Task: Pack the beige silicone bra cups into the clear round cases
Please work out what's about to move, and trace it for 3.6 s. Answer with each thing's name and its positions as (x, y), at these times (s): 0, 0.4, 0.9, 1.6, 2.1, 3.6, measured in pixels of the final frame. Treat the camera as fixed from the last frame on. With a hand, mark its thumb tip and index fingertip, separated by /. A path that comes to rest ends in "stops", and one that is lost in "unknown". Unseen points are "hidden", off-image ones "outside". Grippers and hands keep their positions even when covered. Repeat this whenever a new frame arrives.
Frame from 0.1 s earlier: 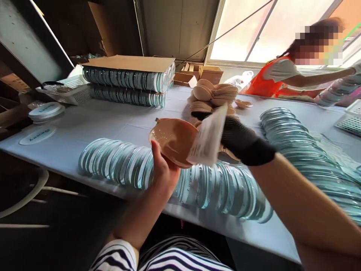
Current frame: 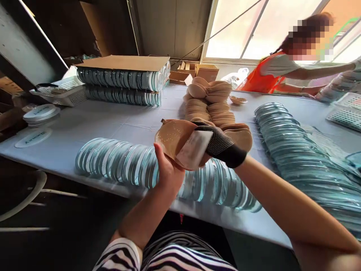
beige silicone bra cup pair: (176, 142) (195, 151) (295, 171) (269, 212) (269, 204) (254, 184)
white printed paper insert: (198, 139) (199, 161) (284, 184) (270, 208) (261, 224) hidden
clear round case: hidden hidden (265, 198) (248, 184) (247, 182) (253, 188)
left hand: (155, 140)/(170, 129) (190, 149)/(187, 142) (250, 189)/(257, 182) (251, 187)/(249, 179) (254, 193)/(251, 177) (252, 195)/(258, 170)

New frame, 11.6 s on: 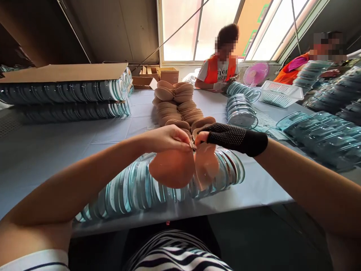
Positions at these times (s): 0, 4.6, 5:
beige silicone bra cup pair: (185, 166) (182, 151) (240, 176)
white printed paper insert: hidden (187, 164) (233, 181)
left hand: (193, 150)/(191, 154) (192, 162)/(191, 148) (214, 171)/(216, 171)
right hand: (194, 137)/(196, 145) (200, 163)/(200, 146) (247, 193)/(260, 177)

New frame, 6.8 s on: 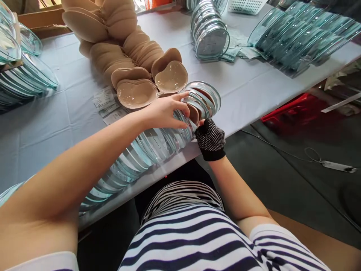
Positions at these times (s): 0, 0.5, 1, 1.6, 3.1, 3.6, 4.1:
beige silicone bra cup pair: (155, 87) (155, 87) (155, 87) (155, 87) (139, 113) (162, 115) (169, 137)
left hand: (184, 127)/(188, 118) (187, 126)/(191, 111) (195, 117)/(188, 120) (170, 103)/(176, 92) (130, 88)/(118, 101) (137, 88)/(145, 99) (141, 104)/(126, 114)
right hand: (198, 123)/(197, 122) (193, 135)/(191, 131) (203, 117)/(203, 116) (200, 88)/(197, 89) unknown

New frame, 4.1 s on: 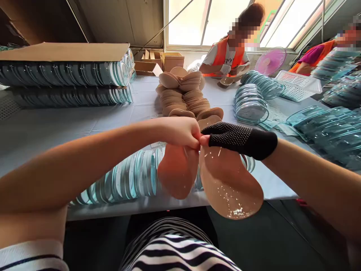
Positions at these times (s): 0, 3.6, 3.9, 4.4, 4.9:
beige silicone bra cup pair: (208, 177) (136, 142) (143, 142) (174, 139) (264, 146)
white printed paper insert: hidden (128, 139) (142, 147) (186, 156) (258, 157)
left hand: (199, 148)/(189, 150) (115, 136)/(124, 128) (135, 139)/(138, 130) (176, 146)/(171, 136) (224, 160)/(223, 156)
right hand: (200, 134)/(205, 145) (124, 126)/(137, 130) (142, 134)/(147, 128) (185, 159)/(185, 141) (265, 165)/(273, 150)

